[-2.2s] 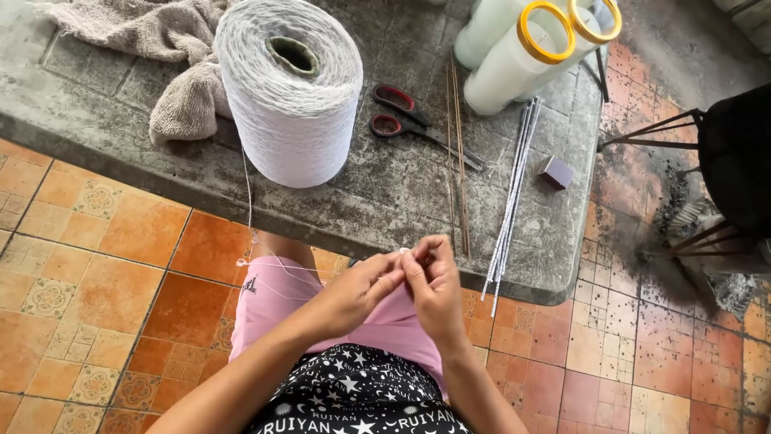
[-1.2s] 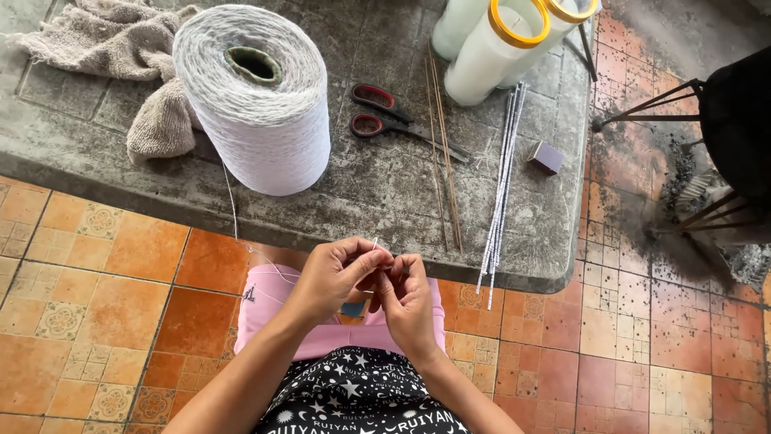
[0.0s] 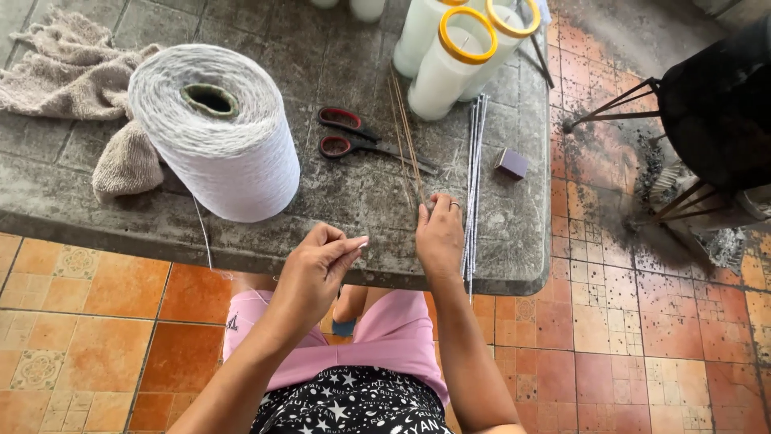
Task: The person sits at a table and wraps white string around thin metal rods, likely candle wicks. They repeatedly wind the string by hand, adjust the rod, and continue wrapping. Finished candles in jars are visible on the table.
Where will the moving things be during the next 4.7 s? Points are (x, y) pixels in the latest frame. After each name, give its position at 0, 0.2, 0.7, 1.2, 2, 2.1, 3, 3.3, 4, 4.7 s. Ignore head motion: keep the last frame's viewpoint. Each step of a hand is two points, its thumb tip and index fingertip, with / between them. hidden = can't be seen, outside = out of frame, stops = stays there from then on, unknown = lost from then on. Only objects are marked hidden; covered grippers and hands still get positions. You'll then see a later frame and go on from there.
thin brown metal rod: (411, 151) (406, 151) (427, 230) (482, 229) (460, 270) (459, 269) (469, 271) (474, 263) (461, 220) (468, 224)
left hand: (357, 249)/(366, 240) (363, 251)/(371, 242) (361, 239)/(364, 237) (365, 260)/(364, 255) (362, 279)/(356, 279) (362, 277)/(356, 277) (361, 286)/(356, 288) (348, 259)/(353, 262) (357, 277)/(341, 282) (347, 255)/(341, 264)
right hand: (422, 207)/(433, 203) (415, 205)/(423, 207) (422, 228)/(417, 233) (396, 274)/(416, 256) (384, 274)/(375, 273) (377, 278)/(371, 270) (372, 271)/(361, 277) (373, 261)/(358, 266) (354, 246)/(347, 253) (368, 250)/(362, 252)

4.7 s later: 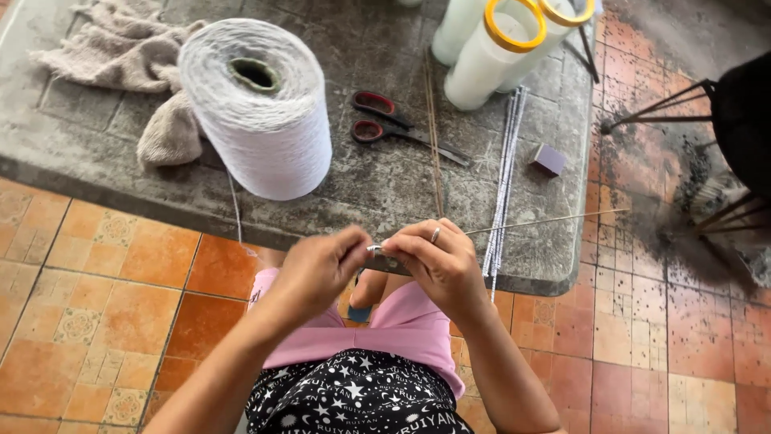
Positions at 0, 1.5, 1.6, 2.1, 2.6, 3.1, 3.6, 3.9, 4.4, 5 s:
thin brown metal rod: (501, 228) (484, 229) (472, 233) (480, 233) (509, 233) (517, 236) (483, 236) (490, 232) (496, 231) (472, 241)
strand of white string: (248, 251) (237, 265) (242, 257) (245, 256) (246, 257) (253, 253) (252, 258) (252, 252) (252, 253) (250, 259)
left hand: (370, 249)/(363, 256) (368, 241)/(364, 255) (357, 217)/(357, 234) (366, 220)/(367, 231) (380, 256)/(378, 257) (400, 285)/(398, 288) (386, 286)/(395, 278) (370, 251)/(372, 250) (384, 281)/(374, 273) (387, 260)/(379, 260)
right hand: (393, 245)/(387, 248) (377, 250)/(372, 255) (376, 254)/(372, 258) (388, 249)/(384, 250) (401, 242)/(399, 246) (410, 243)/(405, 249) (393, 251)/(394, 246) (404, 241)/(409, 237) (401, 241)/(408, 241) (392, 253)/(397, 254)

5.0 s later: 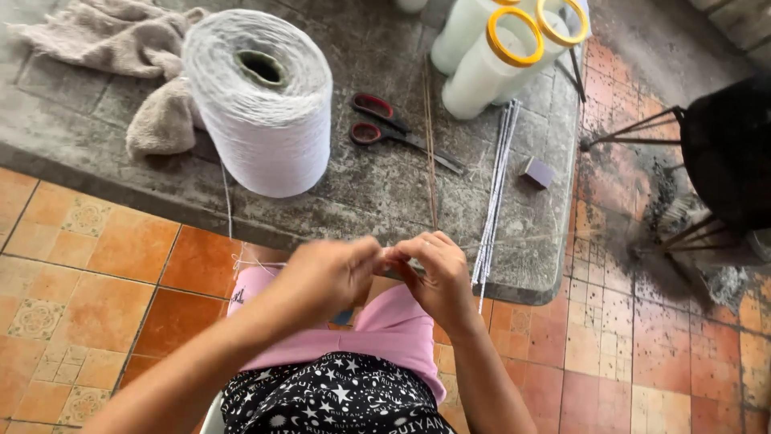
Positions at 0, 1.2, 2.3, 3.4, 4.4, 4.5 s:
thin brown metal rod: (464, 247) (480, 239) (494, 254) (405, 278) (369, 143) (375, 143)
left hand: (378, 264)/(370, 264) (362, 249)/(366, 257) (375, 232)/(377, 253) (376, 317)/(367, 326) (385, 255)/(388, 248) (385, 254)/(387, 246)
right hand: (385, 256)/(390, 257) (390, 253)/(386, 244) (394, 264)/(390, 258) (379, 308)/(375, 298) (381, 271)/(381, 269) (382, 271)/(379, 271)

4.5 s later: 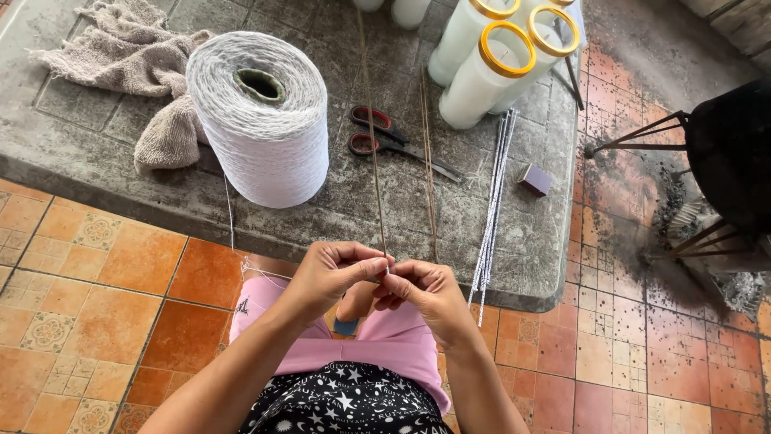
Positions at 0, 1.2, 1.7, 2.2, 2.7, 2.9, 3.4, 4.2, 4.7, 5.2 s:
thin brown metal rod: (373, 151) (368, 154) (363, 154) (369, 154) (362, 152) (363, 179) (378, 159) (354, 167) (372, 163) (373, 169)
right hand: (380, 277)/(377, 277) (376, 266)/(382, 267) (380, 265)/(387, 269) (364, 274)/(381, 271) (362, 285)/(376, 263) (372, 266)/(376, 275) (376, 265)/(373, 271) (383, 260)/(377, 269) (370, 266)/(373, 273) (371, 266)/(371, 272)

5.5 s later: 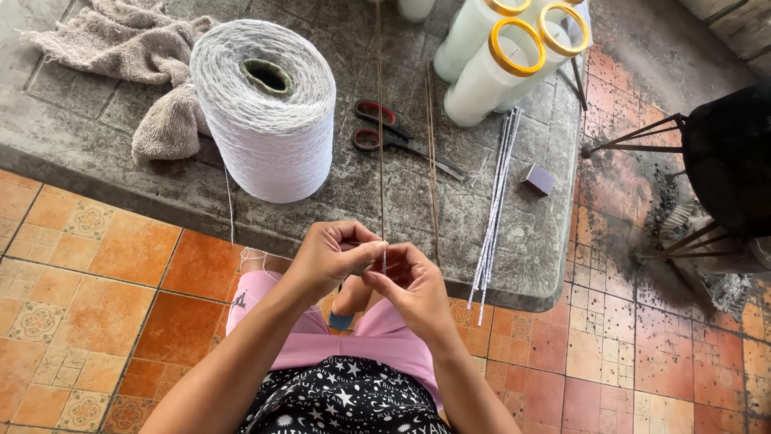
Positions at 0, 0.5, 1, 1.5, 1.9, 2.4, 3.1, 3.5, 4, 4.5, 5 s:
thin brown metal rod: (382, 157) (381, 155) (371, 154) (376, 152) (390, 164) (382, 149) (392, 147) (397, 148) (396, 129) (412, 133) (436, 140)
strand of white string: (243, 254) (244, 253) (243, 253) (240, 257) (240, 258) (247, 259) (245, 259) (244, 260) (238, 264) (236, 273) (239, 273)
left hand: (383, 246)/(381, 245) (386, 244)/(386, 240) (388, 244)/(387, 240) (395, 236)/(394, 233) (395, 234)/(396, 232) (396, 227)/(396, 225) (400, 220)/(400, 216) (409, 218)/(408, 217) (401, 207)/(401, 206) (417, 173)/(419, 169) (433, 176)/(436, 174)
right hand: (363, 277)/(374, 256) (364, 268)/(382, 252) (369, 258)/(380, 254) (385, 249)/(390, 257) (386, 249)/(390, 256) (395, 240)/(394, 247) (389, 238)/(389, 238) (414, 233)/(391, 251) (409, 221)/(391, 238) (416, 190)/(416, 190) (433, 188)/(427, 194)

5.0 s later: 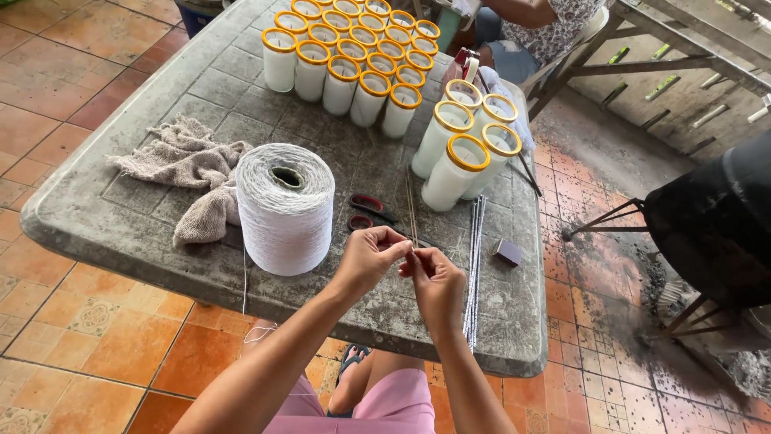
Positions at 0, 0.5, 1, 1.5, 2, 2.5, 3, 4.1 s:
thin brown metal rod: (410, 217) (403, 227) (405, 225) (390, 219) (388, 222) (386, 225) (395, 232) (388, 226)
strand of white string: (252, 329) (261, 324) (271, 319) (258, 295) (252, 296) stops
left hand: (410, 244)/(412, 243) (407, 252)/(407, 249) (407, 255)/(406, 253) (399, 249)/(400, 248) (398, 252)/(397, 249) (395, 253)/(395, 250) stops
right hand: (409, 252)/(405, 257) (405, 263)/(401, 269) (410, 264)/(396, 277) (405, 262)/(394, 272) (402, 259)/(388, 273) (398, 262)/(384, 272) (394, 267)/(380, 279) (385, 271)/(390, 267)

